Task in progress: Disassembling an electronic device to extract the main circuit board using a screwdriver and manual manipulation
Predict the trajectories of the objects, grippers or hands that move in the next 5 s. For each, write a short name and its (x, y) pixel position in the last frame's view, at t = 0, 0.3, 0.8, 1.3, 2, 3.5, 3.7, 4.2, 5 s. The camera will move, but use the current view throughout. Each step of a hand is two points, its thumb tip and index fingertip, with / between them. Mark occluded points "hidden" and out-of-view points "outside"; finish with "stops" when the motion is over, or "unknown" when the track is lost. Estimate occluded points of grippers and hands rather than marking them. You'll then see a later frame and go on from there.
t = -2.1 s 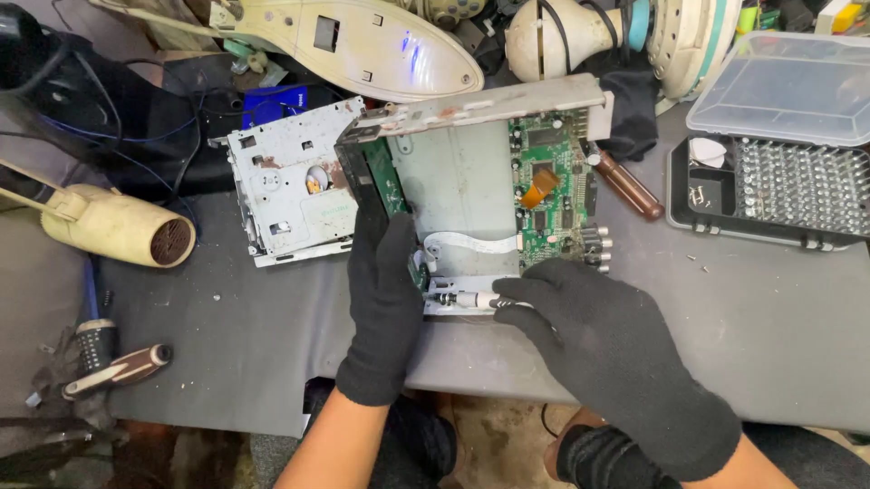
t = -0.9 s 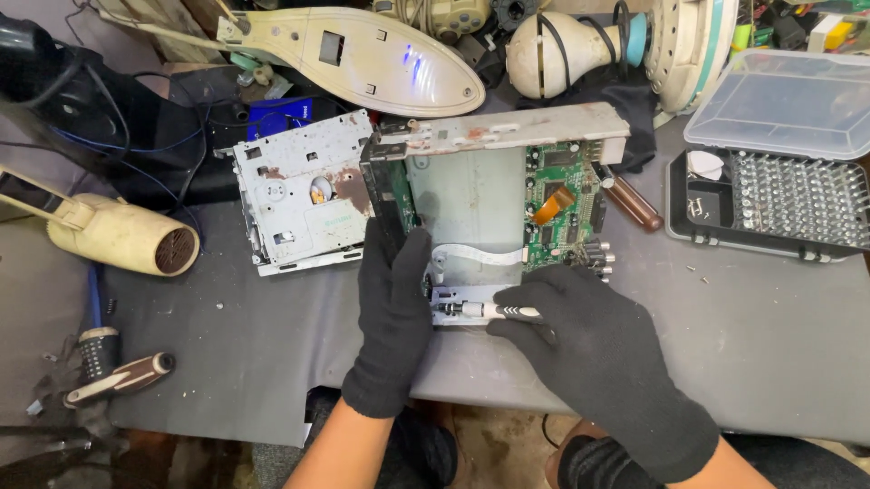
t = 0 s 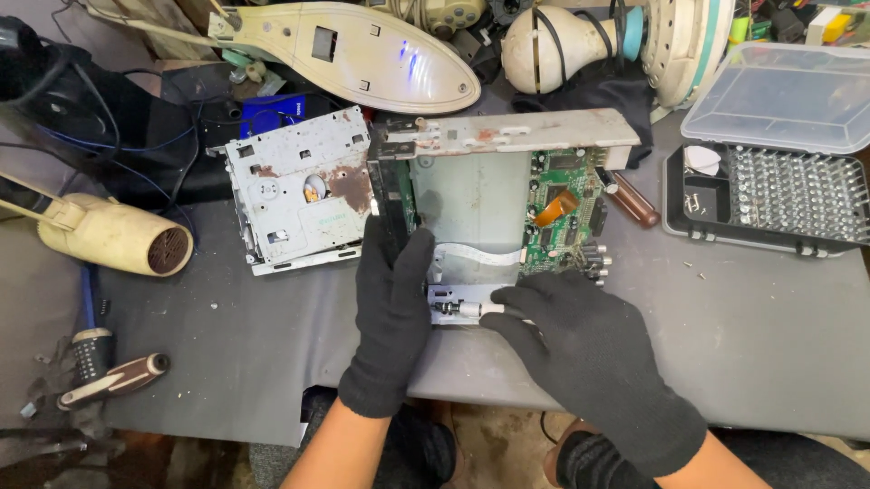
right hand: (490, 318)/(499, 302) (487, 312)/(493, 311) (476, 316)/(498, 303) (488, 317)/(486, 309) (487, 317)/(487, 310) (493, 331)/(488, 319) (483, 337)/(484, 280) (497, 332)/(484, 300) (487, 337)/(487, 307)

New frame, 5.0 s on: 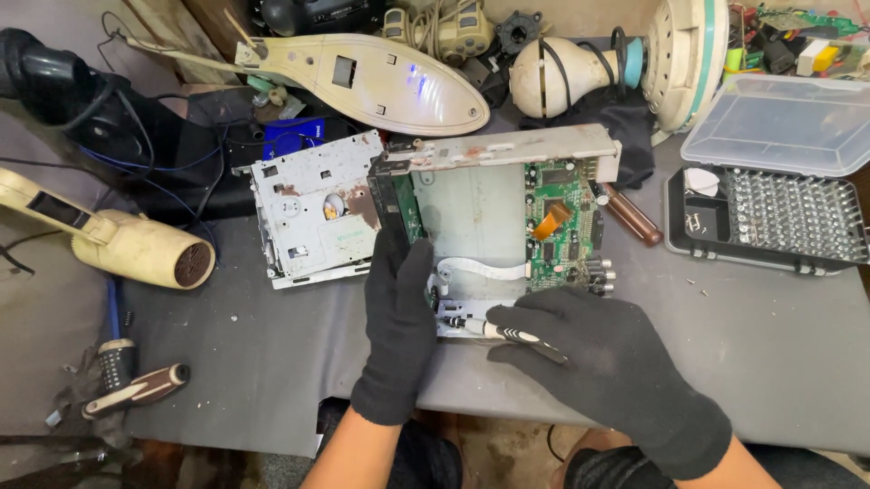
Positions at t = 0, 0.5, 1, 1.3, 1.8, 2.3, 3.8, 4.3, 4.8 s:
left hand: (421, 250)/(408, 219) (422, 251)/(403, 225) (415, 256)/(390, 230) (420, 254)/(395, 228) (421, 254)/(403, 226) (421, 256)/(389, 234) (423, 254)/(406, 229) (422, 257)/(407, 232) (423, 256)/(400, 230)
right hand: (496, 348)/(495, 319) (511, 338)/(508, 317) (507, 340)/(508, 318) (498, 337)/(499, 322) stops

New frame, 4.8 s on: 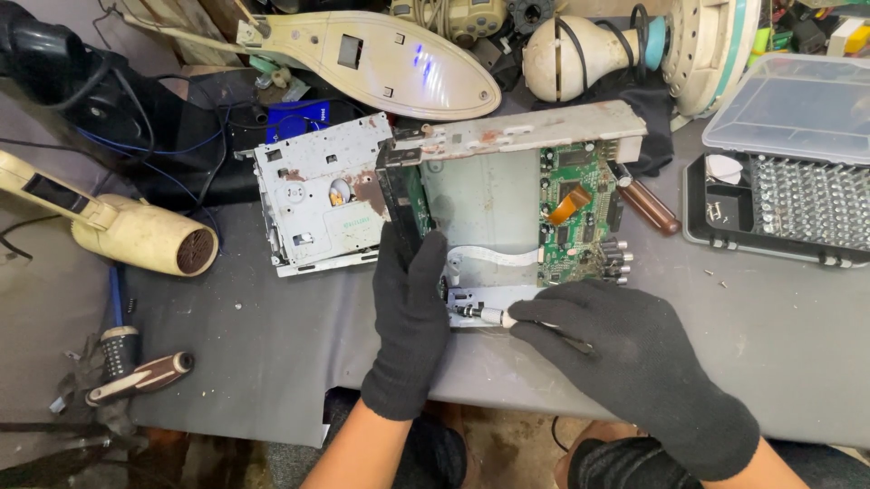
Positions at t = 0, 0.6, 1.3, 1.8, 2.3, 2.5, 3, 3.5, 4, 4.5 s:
open metal stereo chassis with green circuit board: (506, 215) (513, 221) (506, 214) (505, 214) (505, 214) (504, 215) (499, 212) (434, 192) (397, 188) (399, 188)
white and black precision screwdriver: (522, 322) (519, 321) (520, 317) (519, 321) (519, 322) (519, 321) (542, 319) (682, 325) (597, 317) (563, 322)
small silver screw: hidden hidden hidden hidden hidden hidden hidden (563, 307) (522, 299) (514, 289)
left hand: (433, 245)/(408, 217) (441, 244)/(414, 213) (431, 244)/(399, 218) (430, 247)/(401, 222) (431, 243)/(393, 220) (430, 244)/(400, 218) (426, 246)/(399, 220) (370, 240)/(363, 215) (339, 246)/(329, 223) (339, 242)/(329, 216)
right hand: (517, 326)/(518, 311) (520, 320)/(517, 305) (514, 338)/(520, 303) (506, 341)/(516, 302) (513, 325)/(512, 308) (514, 325)/(513, 308) (539, 323)/(540, 306) (679, 330)/(680, 312) (603, 316)/(597, 305) (540, 320)/(539, 297)

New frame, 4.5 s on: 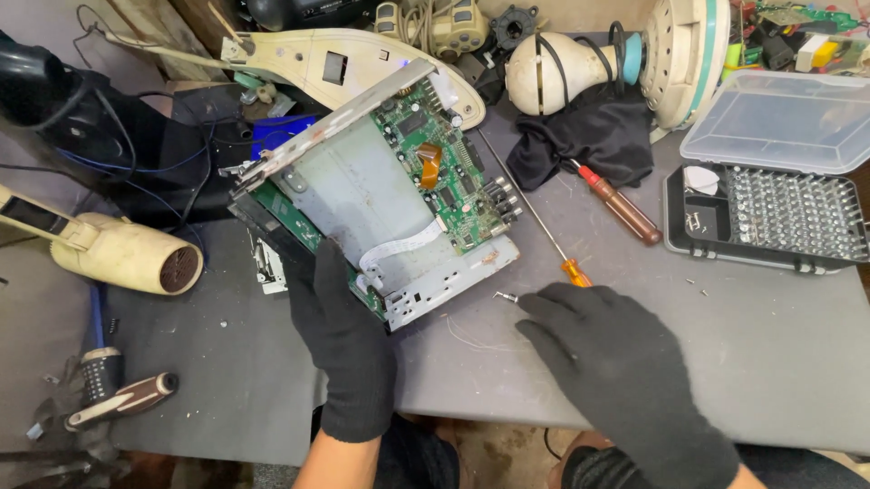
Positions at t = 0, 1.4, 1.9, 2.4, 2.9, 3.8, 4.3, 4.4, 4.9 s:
open metal stereo chassis with green circuit board: (383, 197) (420, 207) (448, 212) (454, 207) (458, 218) (482, 223) (521, 244) (527, 251) (563, 277)
white and black precision screwdriver: (548, 326) (585, 327) (585, 327) (585, 327) (577, 330) (545, 335) (553, 317) (567, 305) (562, 300)
left hand: (324, 252)/(315, 226) (368, 254)/(348, 224) (389, 253)/(347, 213) (392, 252)/(353, 212) (379, 258)/(388, 230) (406, 258)/(388, 223) (438, 255)/(446, 237) (442, 254)/(445, 218) (465, 248)/(472, 209)
right hand: (524, 324)/(523, 301) (668, 294)/(659, 293) (658, 305)/(649, 296) (634, 315)/(629, 297) (572, 342)/(586, 332) (563, 357)/(565, 323) (558, 332)/(563, 294) (576, 324)/(575, 284) (574, 331)/(572, 295)

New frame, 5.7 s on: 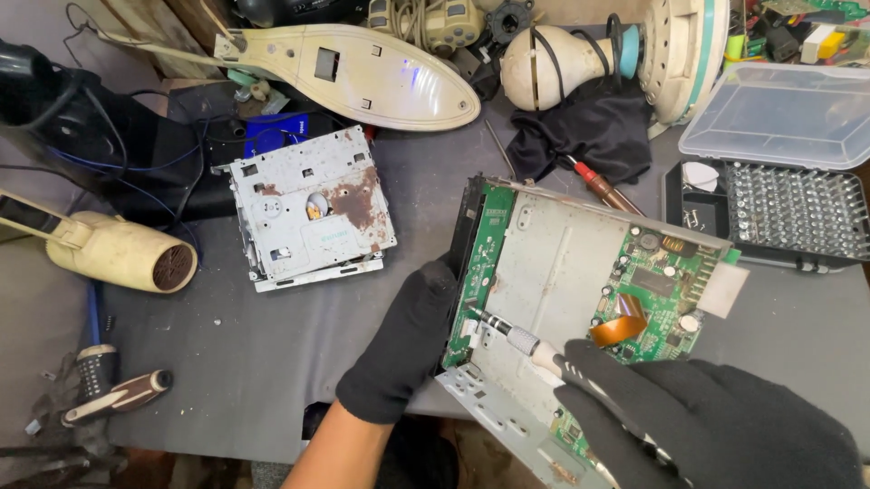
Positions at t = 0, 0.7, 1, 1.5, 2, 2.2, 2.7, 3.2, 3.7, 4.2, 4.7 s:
open metal stereo chassis with green circuit board: (571, 306) (584, 306) (586, 304) (560, 286) (501, 266) (485, 261) (482, 255) (488, 258) (496, 253) (502, 250) (507, 248)
white and black precision screwdriver: (568, 369) (545, 395) (551, 368) (643, 342) (593, 303) (614, 333) (617, 307) (662, 245) (589, 266) (597, 257) (599, 262)
left hand: (441, 268)/(503, 239) (497, 275)/(511, 262) (503, 276)/(510, 266) (485, 268)/(491, 247) (453, 267)/(442, 267) (433, 260)/(429, 250) (432, 261)/(427, 260) (435, 271)/(425, 238) (440, 264)/(420, 274) (507, 303)/(503, 277) (502, 288)/(496, 292)
right hand: (583, 404)/(570, 344) (566, 451)/(546, 383) (560, 409)/(549, 349) (663, 397)/(633, 344) (606, 324)/(594, 293) (627, 341)/(606, 322) (636, 321)/(623, 295) (636, 285)/(624, 280) (552, 282)/(569, 244) (554, 277)/(572, 239) (557, 282)/(570, 251)

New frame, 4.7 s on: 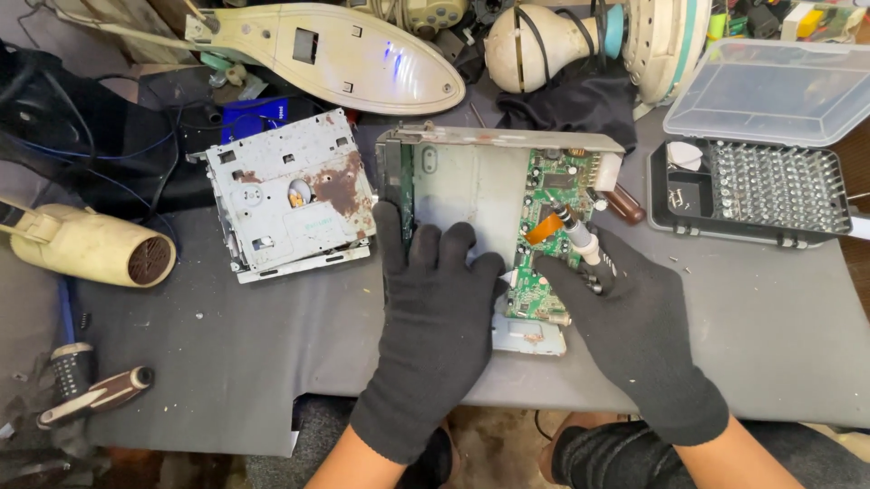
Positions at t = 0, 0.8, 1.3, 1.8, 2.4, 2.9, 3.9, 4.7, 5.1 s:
white and black precision screwdriver: (586, 246) (588, 246) (586, 248) (582, 242) (575, 247) (576, 248) (575, 246) (571, 246) (568, 245)
right hand: (544, 266)/(556, 235) (542, 265)/(559, 229) (542, 264)/(558, 231) (540, 259)/(553, 224) (539, 262)/(556, 218) (538, 261)/(560, 213) (542, 258)/(553, 216) stops

